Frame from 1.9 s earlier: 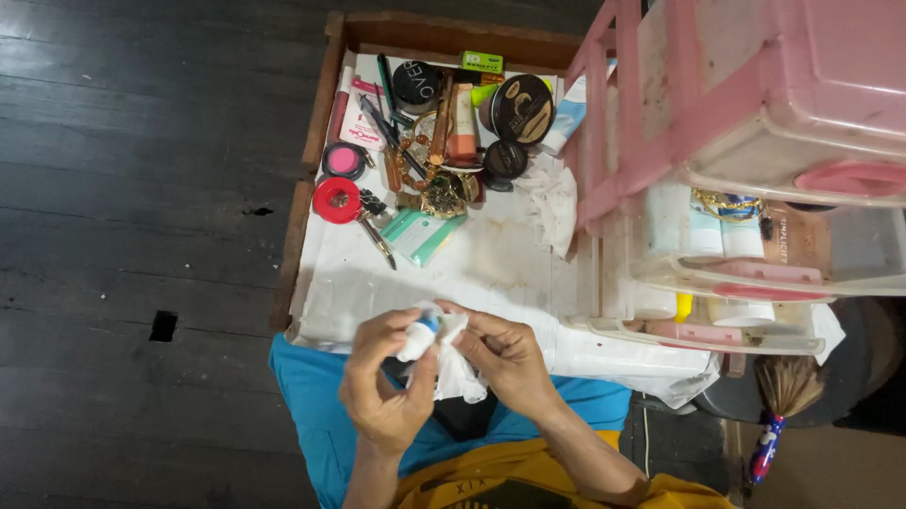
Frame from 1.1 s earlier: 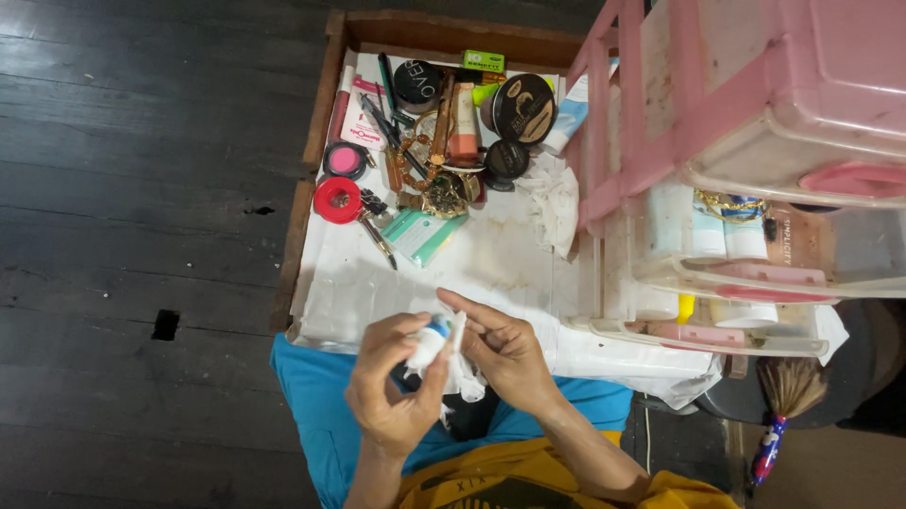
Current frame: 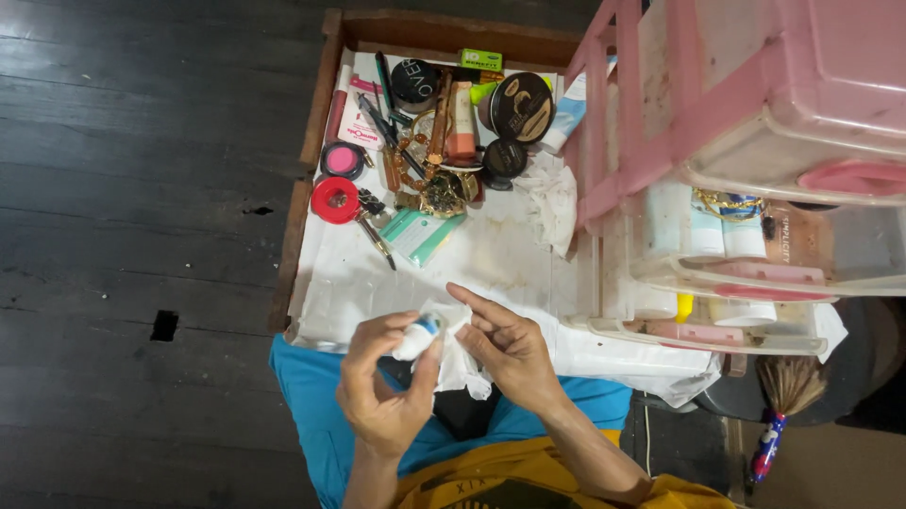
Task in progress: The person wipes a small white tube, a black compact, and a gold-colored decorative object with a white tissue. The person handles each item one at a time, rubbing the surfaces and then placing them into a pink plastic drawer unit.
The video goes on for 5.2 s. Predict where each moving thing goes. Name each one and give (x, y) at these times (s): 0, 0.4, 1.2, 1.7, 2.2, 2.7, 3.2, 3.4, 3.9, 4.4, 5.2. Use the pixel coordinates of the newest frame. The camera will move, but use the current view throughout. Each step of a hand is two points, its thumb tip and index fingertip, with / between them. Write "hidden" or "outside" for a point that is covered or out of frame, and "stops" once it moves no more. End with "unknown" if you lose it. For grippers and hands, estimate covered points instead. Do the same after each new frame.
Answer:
small white tube with blue label: (419, 336) (423, 338) (432, 338) (433, 335) (418, 329) (432, 337) (431, 338) (437, 334) (430, 336) (405, 345) (412, 406)
white wiping tissue: (457, 356) (458, 356) (464, 356) (465, 361) (464, 356) (459, 341) (461, 342) (457, 332) (456, 337) (422, 349) (417, 378)
left hand: (439, 346)/(401, 339) (445, 349)/(409, 336) (450, 350)/(418, 336) (452, 346)/(419, 332) (436, 339)/(406, 329) (449, 348)/(421, 333) (445, 354)/(418, 331) (447, 346)/(431, 323) (449, 350)/(426, 322) (418, 371)/(389, 321) (425, 414)/(409, 390)
right hand: (460, 328)/(449, 286) (460, 328)/(451, 283) (461, 328)/(444, 306) (464, 330)/(445, 311) (469, 325)/(453, 307) (474, 332)/(453, 319) (473, 325)/(449, 317) (471, 328)/(450, 316) (468, 329)/(442, 319) (439, 349)/(416, 335) (430, 377)/(418, 366)

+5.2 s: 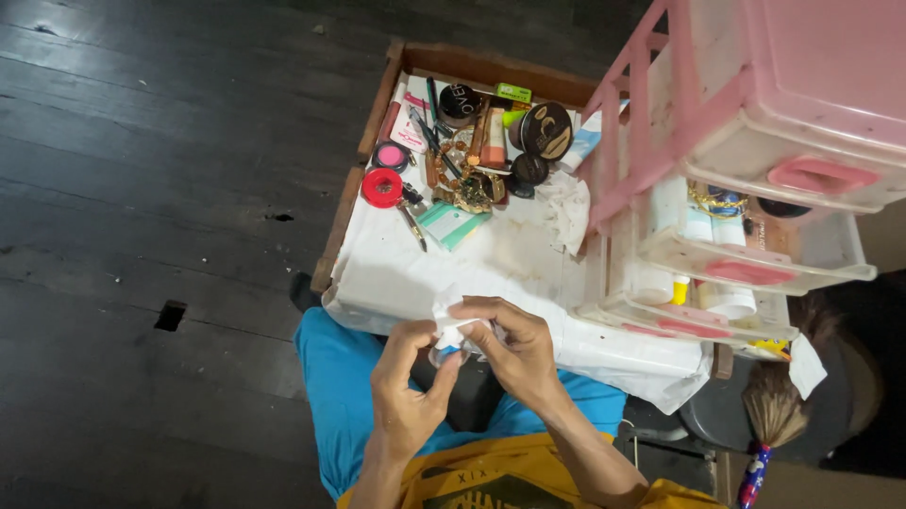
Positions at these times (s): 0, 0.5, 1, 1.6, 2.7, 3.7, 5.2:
small white tube with blue label: (446, 349) (445, 351) (439, 350) (441, 354) (449, 362) (450, 355) (428, 336)
white wiping tissue: (453, 324) (472, 333) (461, 327) (458, 328) (482, 353) (473, 349) (447, 364)
left hand: (457, 357)/(444, 335) (457, 355)/(452, 342) (448, 350)/(448, 342) (449, 353)/(450, 347) (459, 368)/(454, 357) (450, 369)/(443, 347) (432, 360)/(412, 319)
right hand: (466, 323)/(455, 314) (475, 322)/(471, 313) (467, 322)/(470, 317) (462, 335)/(462, 326) (491, 327)/(499, 339) (471, 331)/(488, 332) (454, 354)/(443, 328)

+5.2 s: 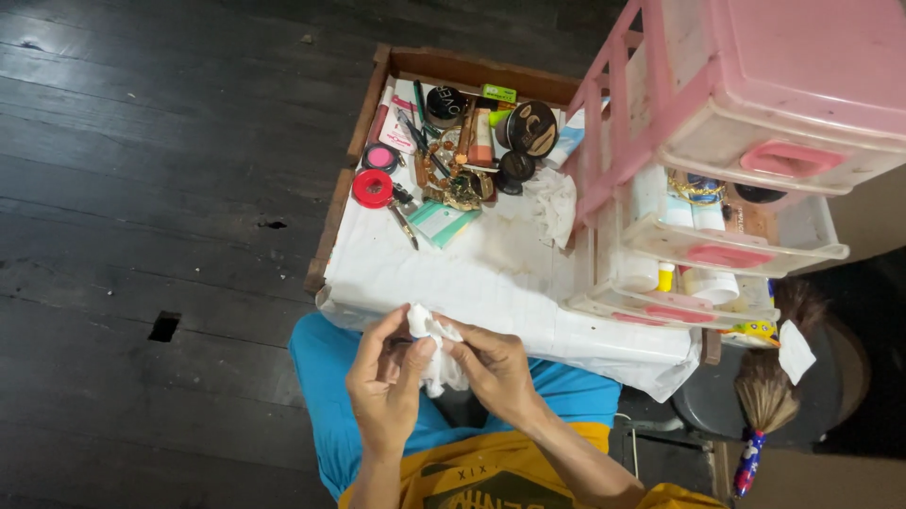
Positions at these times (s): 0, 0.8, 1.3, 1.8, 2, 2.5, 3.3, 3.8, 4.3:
small white tube with blue label: (420, 327) (409, 327) (413, 330) (421, 334) (413, 331) (415, 332) (426, 355) (428, 363) (404, 341)
white wiping tissue: (440, 353) (446, 358) (449, 361) (455, 360) (449, 357) (448, 348) (461, 362) (467, 376) (440, 344)
left hand: (425, 350)/(404, 311) (419, 348)/(398, 316) (424, 347)/(400, 329) (431, 354)/(410, 331) (423, 351)/(398, 328) (419, 349)/(397, 323) (434, 370)/(413, 345) (428, 380)/(410, 350) (420, 353)/(390, 337)
right hand: (447, 344)/(435, 319) (444, 334)/(431, 309) (446, 334)/(430, 327) (448, 331)/(433, 335) (448, 331)/(428, 328) (448, 334)/(428, 311) (450, 345)/(429, 333) (454, 350)/(432, 344) (458, 351)/(428, 332)

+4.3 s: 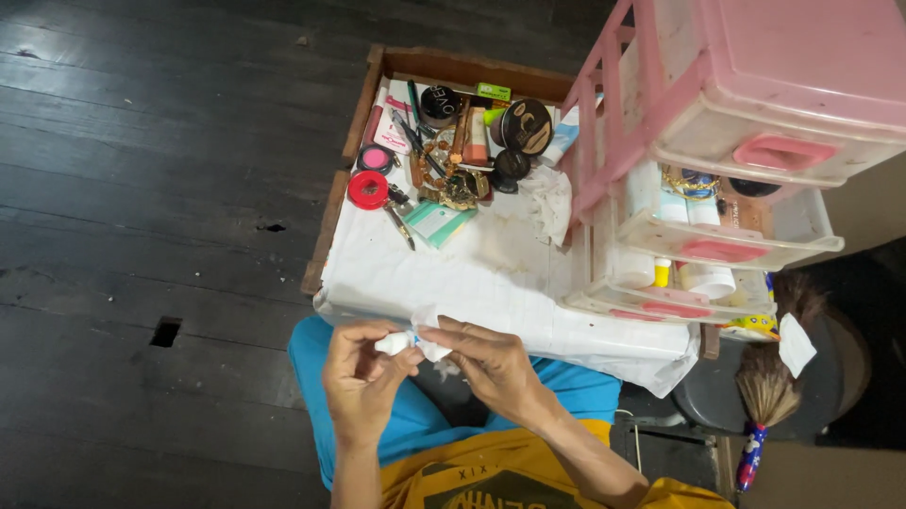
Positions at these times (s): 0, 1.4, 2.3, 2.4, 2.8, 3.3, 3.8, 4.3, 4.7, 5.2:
small white tube with blue label: (401, 341) (423, 338) (430, 344) (433, 345) (430, 348) (425, 357) (425, 356) (424, 358) (407, 344) (419, 332)
white wiping tissue: (436, 344) (461, 346) (467, 351) (470, 352) (465, 362) (441, 344) (447, 352) (459, 355) (440, 339) (465, 346)
left hand: (416, 352)/(386, 337) (425, 355)/(406, 346) (423, 361)/(411, 354) (426, 361)/(412, 355) (421, 362)/(410, 350) (441, 370)/(430, 349) (435, 367)/(424, 346) (423, 372)/(408, 352) (413, 357)/(401, 344) (425, 345)/(405, 335)
right hand: (455, 350)/(424, 331) (460, 322)/(447, 306) (470, 331)/(460, 319) (464, 331)/(457, 319) (460, 336)/(452, 321) (460, 347)/(435, 341) (454, 347)/(435, 339) (454, 347)/(440, 339) (457, 344)/(438, 337) (462, 326)/(451, 312)

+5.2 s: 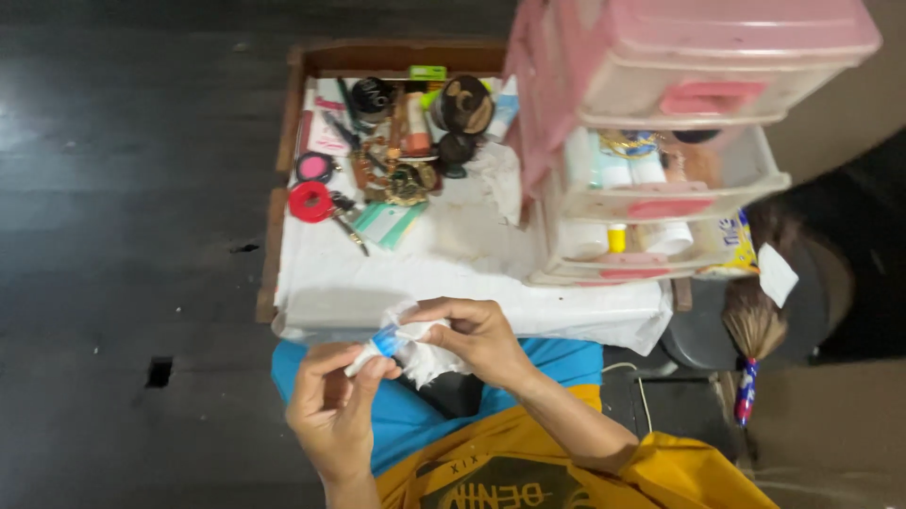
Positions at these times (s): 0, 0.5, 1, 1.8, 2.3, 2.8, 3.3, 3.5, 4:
small white tube with blue label: (377, 346) (440, 293) (615, 262) (717, 151) (712, 150) (701, 161) stops
white wiping tissue: (426, 352) (477, 322) (586, 354) (606, 335) (589, 341) (501, 315) (446, 248) (440, 245) (449, 235)
left hand: (380, 362)/(358, 355) (459, 306)/(438, 298) (625, 274)/(628, 258) (706, 168)/(713, 168) (699, 168)/(694, 167) (476, 240)/(476, 226) (374, 289)/(359, 261) (359, 283)/(343, 258) (360, 240)/(349, 216)
right hand: (419, 333)/(407, 319) (475, 304)/(467, 282) (592, 345)/(581, 335) (626, 336)/(612, 323) (604, 332)/(597, 320) (507, 327)/(495, 303) (453, 273)/(447, 236) (447, 271)/(443, 235) (453, 261)/(453, 224)

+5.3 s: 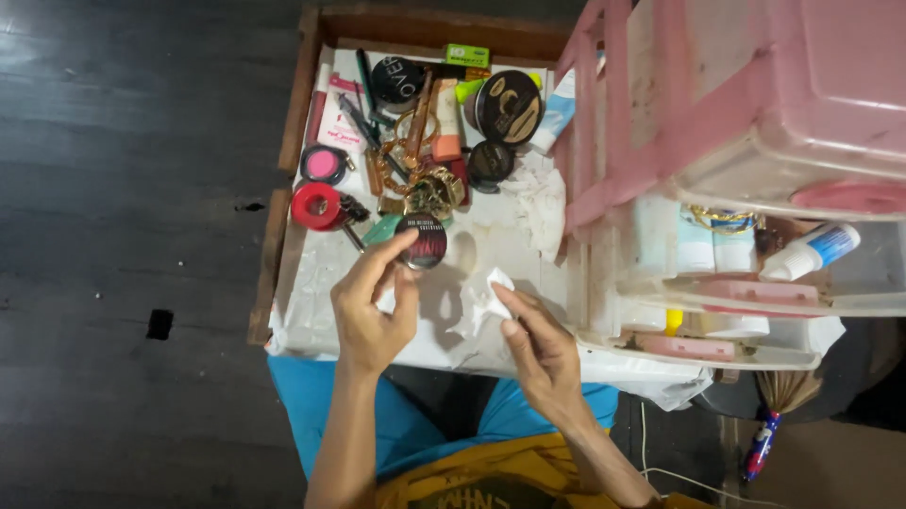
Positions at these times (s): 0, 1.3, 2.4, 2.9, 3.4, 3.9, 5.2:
white wiping tissue: (484, 303) (407, 396) (397, 376) (382, 384) (400, 378) (423, 400) (400, 383)
round black compact with dark red pattern: (420, 240) (385, 388) (373, 390) (372, 386) (411, 406) (388, 393) (396, 400)
left hand: (402, 269)/(413, 234) (386, 421)/(359, 377) (369, 429)/(348, 376) (371, 432)/(351, 377) (407, 440)/(384, 387) (385, 431)/(362, 382) (398, 425)/(376, 376)
right hand: (509, 324)/(497, 289) (430, 405)/(401, 389) (443, 390)/(393, 376) (417, 411)/(374, 410) (429, 390)/(400, 374) (433, 387)/(412, 359) (449, 405)/(397, 405)

